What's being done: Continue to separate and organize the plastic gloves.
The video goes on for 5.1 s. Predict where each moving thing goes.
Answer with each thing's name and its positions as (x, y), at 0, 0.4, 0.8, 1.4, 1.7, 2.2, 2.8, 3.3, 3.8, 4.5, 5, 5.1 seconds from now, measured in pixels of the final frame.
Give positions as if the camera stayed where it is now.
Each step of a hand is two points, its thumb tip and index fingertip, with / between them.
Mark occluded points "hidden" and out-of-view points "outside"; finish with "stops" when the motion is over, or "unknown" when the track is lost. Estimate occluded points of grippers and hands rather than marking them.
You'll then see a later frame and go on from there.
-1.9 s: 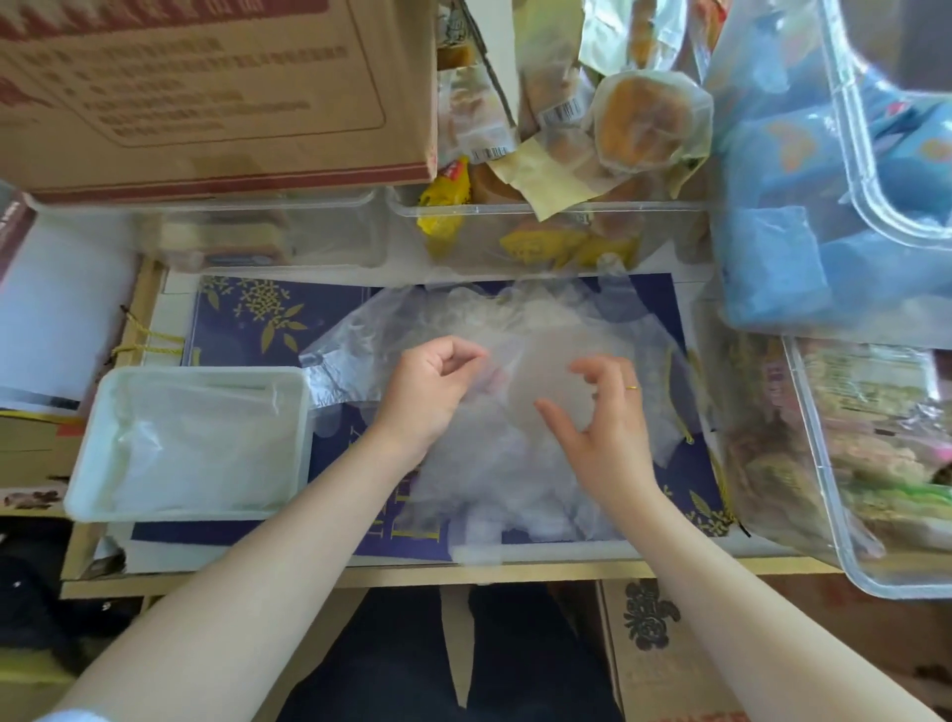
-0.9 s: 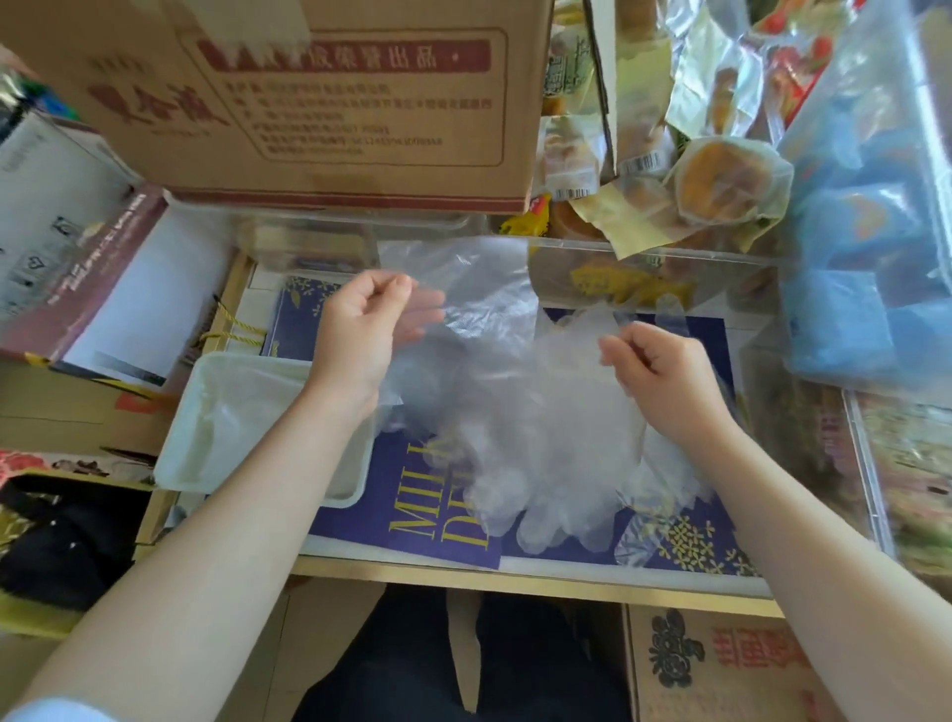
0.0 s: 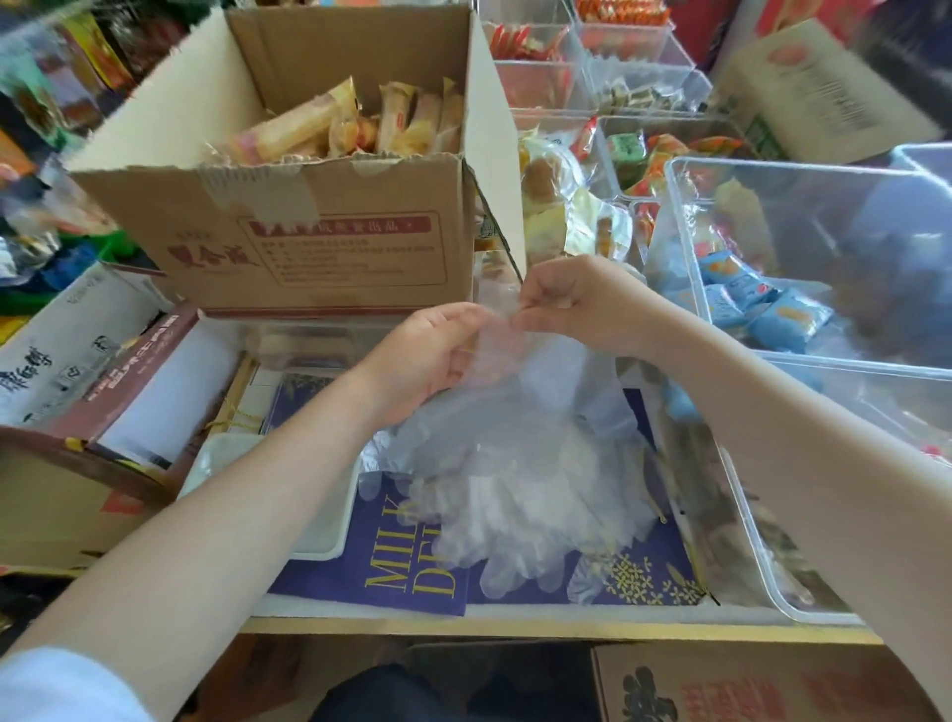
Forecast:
bunch of clear plastic gloves: (513, 395) (539, 406) (494, 400) (415, 441) (354, 459) (345, 474) (413, 485) (474, 480) (415, 470) (398, 382) (425, 342) (430, 377)
clear plastic glove: hidden hidden hidden hidden hidden hidden (487, 415) (548, 395) (476, 411) (530, 412) (414, 400) hidden
left hand: (487, 308)/(510, 328) (493, 341)/(504, 360) (446, 340)/(458, 357) (377, 400)/(384, 402) (311, 391)/(317, 412) (330, 411)/(333, 422) (449, 432)/(444, 443) (485, 401)/(494, 411) (449, 430)/(454, 434) (379, 330)/(390, 337) (395, 301)/(409, 320) (409, 321)/(429, 338)
right hand: (512, 318)/(532, 314) (532, 322)/(532, 292) (521, 375)/(513, 391) (448, 417)/(448, 413) (442, 519)/(445, 522) (487, 460)/(495, 459) (536, 376)/(513, 388) (621, 394)/(576, 436) (488, 380)/(483, 402) (546, 348)/(553, 369) (420, 368)/(437, 366) (462, 345)/(468, 349)

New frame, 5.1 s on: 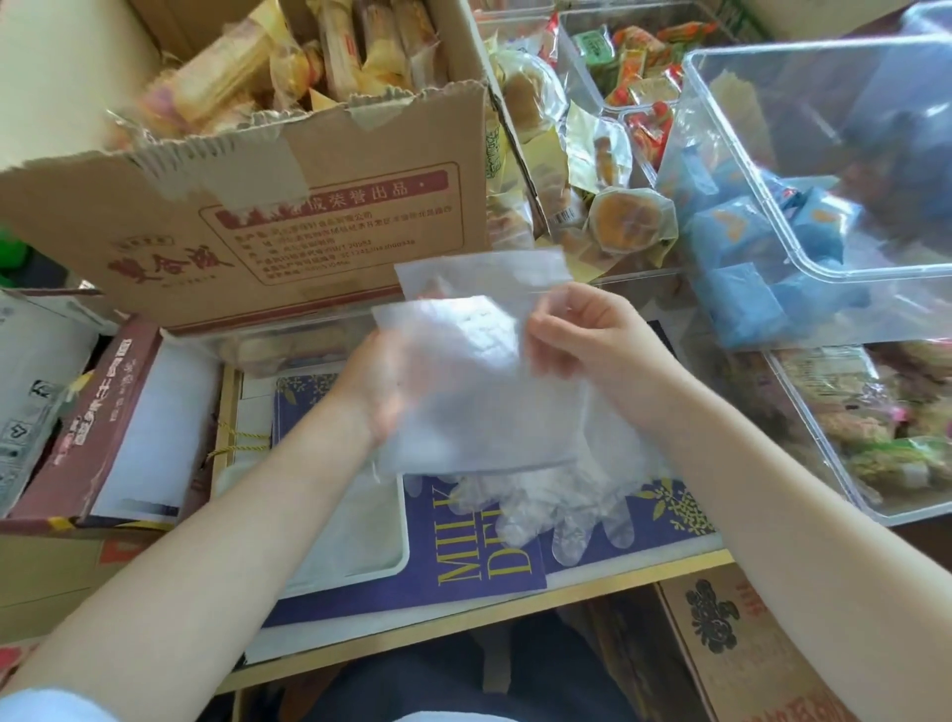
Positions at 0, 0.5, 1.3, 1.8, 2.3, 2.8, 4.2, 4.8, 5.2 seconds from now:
bunch of clear plastic gloves: (483, 365) (534, 383) (527, 360) (548, 380) (553, 405) (537, 423) (495, 473) (490, 454) (486, 401)
clear plastic glove: hidden hidden hidden hidden hidden hidden (625, 400) (623, 401) (670, 387)
left hand: (440, 302)/(457, 316) (472, 333)/(502, 327) (452, 330)/(464, 333) (517, 357)/(502, 354) (479, 376)/(476, 351) (514, 373)/(523, 363) (465, 393)/(466, 409) (448, 379)/(451, 396) (447, 337)/(454, 352)
right hand: (524, 324)/(538, 328) (570, 303)/(584, 319) (604, 396)/(601, 393) (575, 331)/(576, 333) (607, 348)/(606, 352) (519, 432)/(497, 375) (625, 424)/(663, 403) (672, 351)/(660, 365) (669, 293)/(659, 319)

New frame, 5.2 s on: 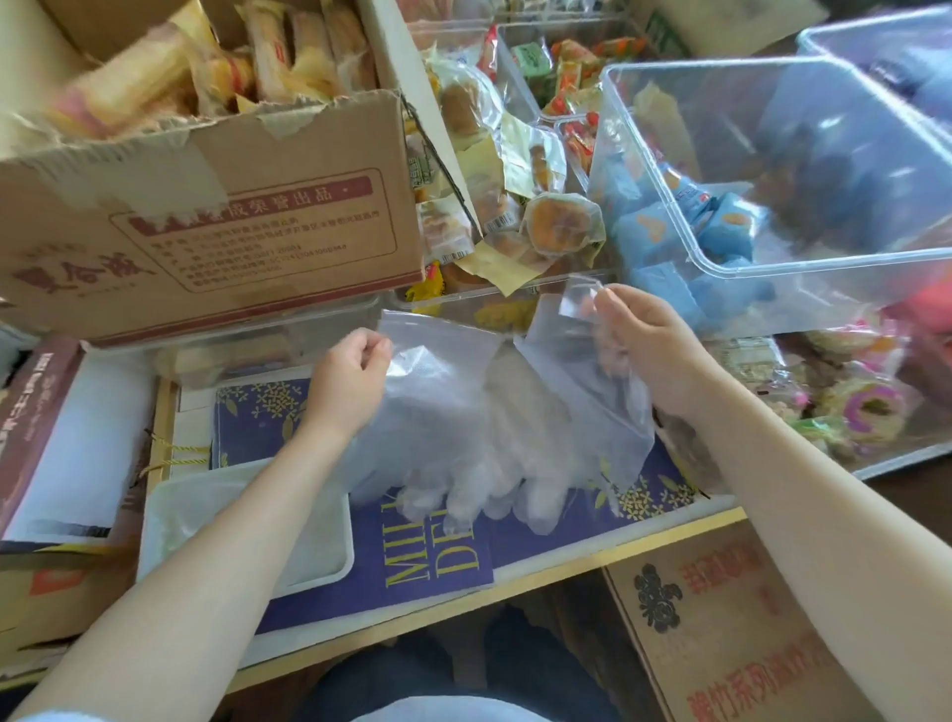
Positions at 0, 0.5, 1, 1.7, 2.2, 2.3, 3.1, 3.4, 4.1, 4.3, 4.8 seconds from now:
bunch of clear plastic gloves: (424, 402) (446, 356) (525, 400) (536, 396) (510, 410) (509, 410) (481, 443) (470, 479) (481, 460) (473, 445) (446, 415)
clear plastic glove: (592, 380) (580, 425) hidden hidden hidden hidden hidden hidden hidden hidden hidden
left hand: (383, 340)/(391, 354) (427, 270)/(444, 295) (494, 321)/(513, 331) (503, 377)/(488, 350) (470, 358)/(477, 359) (484, 338)/(482, 333) (413, 388)/(426, 399) (412, 409)/(417, 420) (436, 383)/(439, 392) (441, 369)/(446, 379) (418, 337)/(418, 345)
right hand: (586, 291)/(578, 316) (588, 334)/(579, 350) (532, 316)/(537, 315) (522, 307)/(524, 301) (503, 332)/(483, 318) (500, 328)/(482, 318) (521, 439)/(529, 442) (580, 423)/(603, 385) (615, 374)/(606, 384) (601, 348)/(596, 358) (570, 324)/(591, 331)

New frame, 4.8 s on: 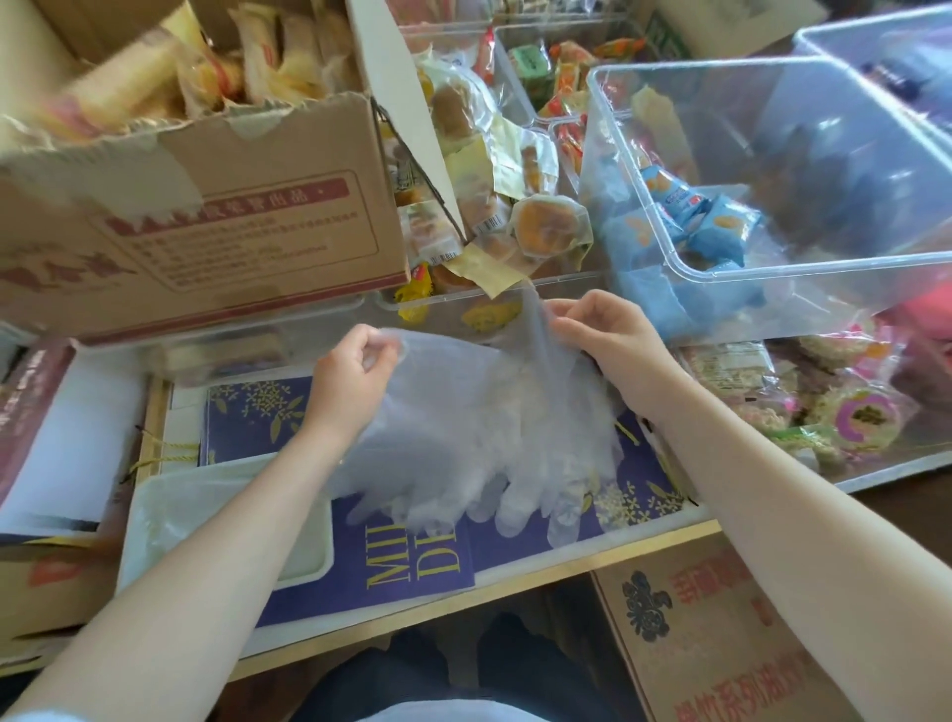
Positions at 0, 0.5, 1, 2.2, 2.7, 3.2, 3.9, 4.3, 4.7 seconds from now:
bunch of clear plastic gloves: (424, 417) (407, 358) (458, 453) (444, 473) (465, 455) (481, 438) (501, 459) (495, 439) (485, 416)
clear plastic glove: (558, 395) (518, 434) hidden hidden hidden hidden hidden hidden hidden
left hand: (397, 338)/(397, 346) (370, 285)/(382, 291) (465, 353)/(459, 378) (404, 430)/(402, 440) (424, 439)/(431, 430) (366, 370)/(416, 409) (419, 436)/(403, 419) (450, 439)/(454, 433) (383, 390)/(441, 408)
right hand: (548, 327)/(568, 334) (516, 288)/(507, 289) (547, 338)/(517, 326) (508, 440)/(508, 444) (479, 420)/(510, 383) (504, 395)/(495, 395) (521, 412)/(506, 419) (517, 402)/(505, 412) (515, 428)/(510, 429)

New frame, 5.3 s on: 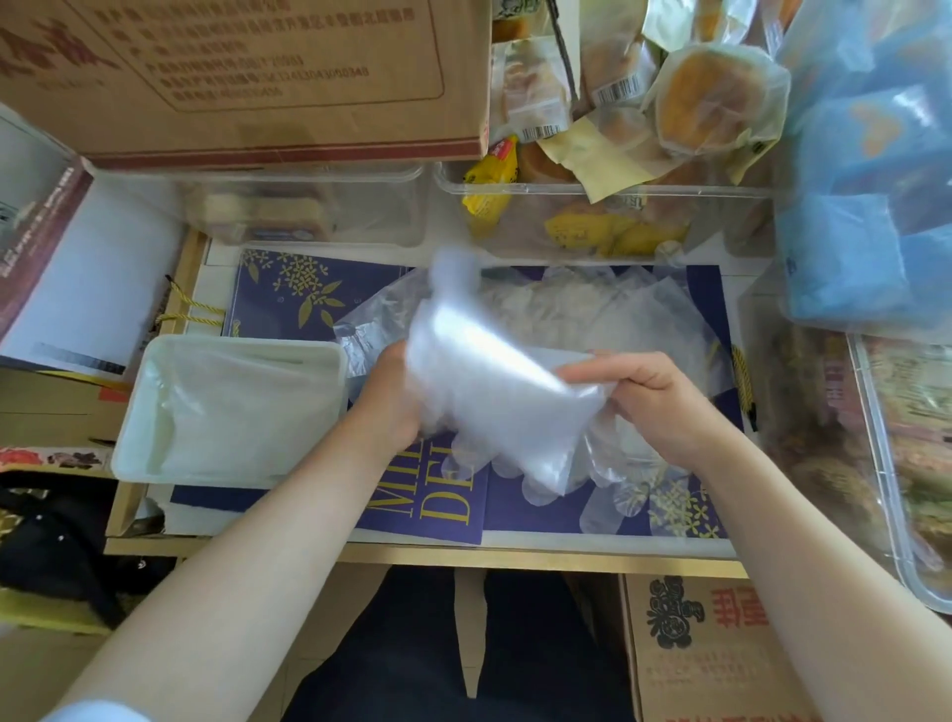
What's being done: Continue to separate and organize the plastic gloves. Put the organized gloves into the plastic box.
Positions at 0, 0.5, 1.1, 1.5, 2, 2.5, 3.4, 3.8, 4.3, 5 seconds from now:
bunch of clear plastic gloves: (503, 384) (500, 388) (485, 406) (447, 392) (383, 415) (301, 413) (243, 452) (242, 422) (269, 418) (269, 417)
left hand: (437, 345)/(458, 355) (470, 344)/(469, 334) (429, 320)/(396, 283) (385, 327)/(349, 277) (329, 356)/(339, 308) (230, 364)/(206, 322) (217, 375)/(238, 363) (188, 354)/(181, 389) (250, 451)/(237, 405) (177, 503)/(209, 411)
right hand: (595, 386)/(555, 389) (559, 393)/(555, 389) (501, 358)/(515, 378) (463, 344)/(487, 366) (363, 342)/(381, 360) (284, 341)/(312, 366) (226, 371)/(223, 388) (298, 373)/(305, 382) (332, 378)/(329, 367) (320, 465)/(315, 393)

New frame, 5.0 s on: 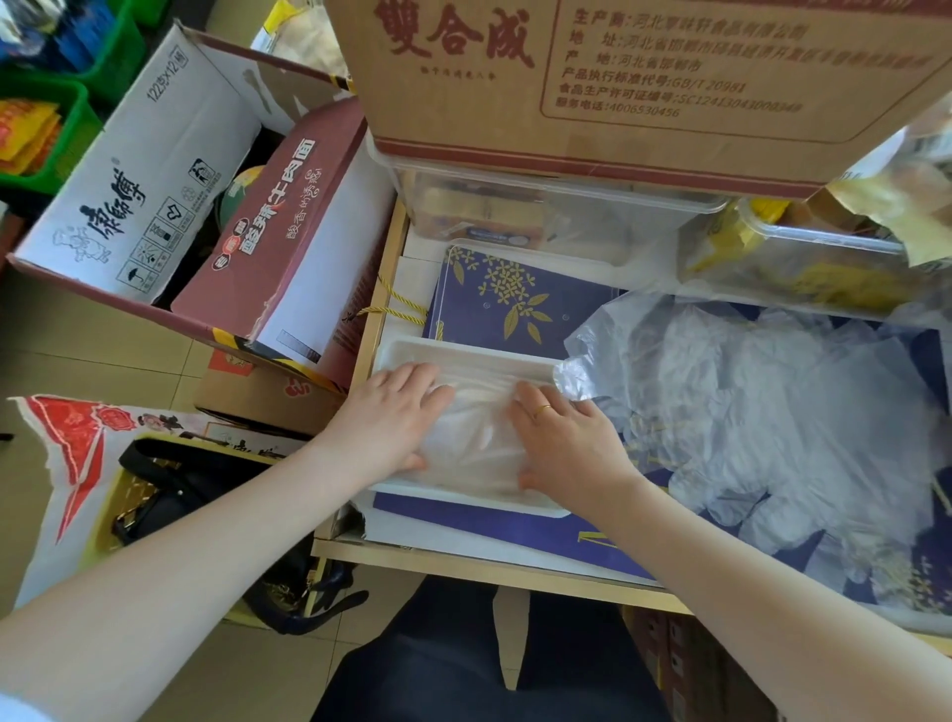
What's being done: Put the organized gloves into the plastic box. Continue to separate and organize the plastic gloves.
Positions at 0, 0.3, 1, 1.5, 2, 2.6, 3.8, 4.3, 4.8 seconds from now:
bunch of clear plastic gloves: (473, 429) (472, 427) (436, 421) stops
clear plastic glove: hidden hidden hidden (794, 443) (796, 472) (726, 480) (665, 482) (683, 483) (918, 493)
left hand: (380, 509)/(410, 414) (405, 419)/(433, 376) (704, 415)/(701, 405) (832, 393)/(788, 354) (768, 416)/(785, 421) (651, 443)/(637, 441) (638, 401)/(638, 423) (680, 403)/(654, 417) (930, 421)/(871, 424)
right hand: (521, 485)/(516, 408) (535, 509)/(540, 442) (812, 409)/(866, 384) (865, 429)/(853, 436) (813, 448)/(801, 410) (737, 402)/(761, 413) (729, 340)/(731, 344) (724, 340)/(733, 346) outside

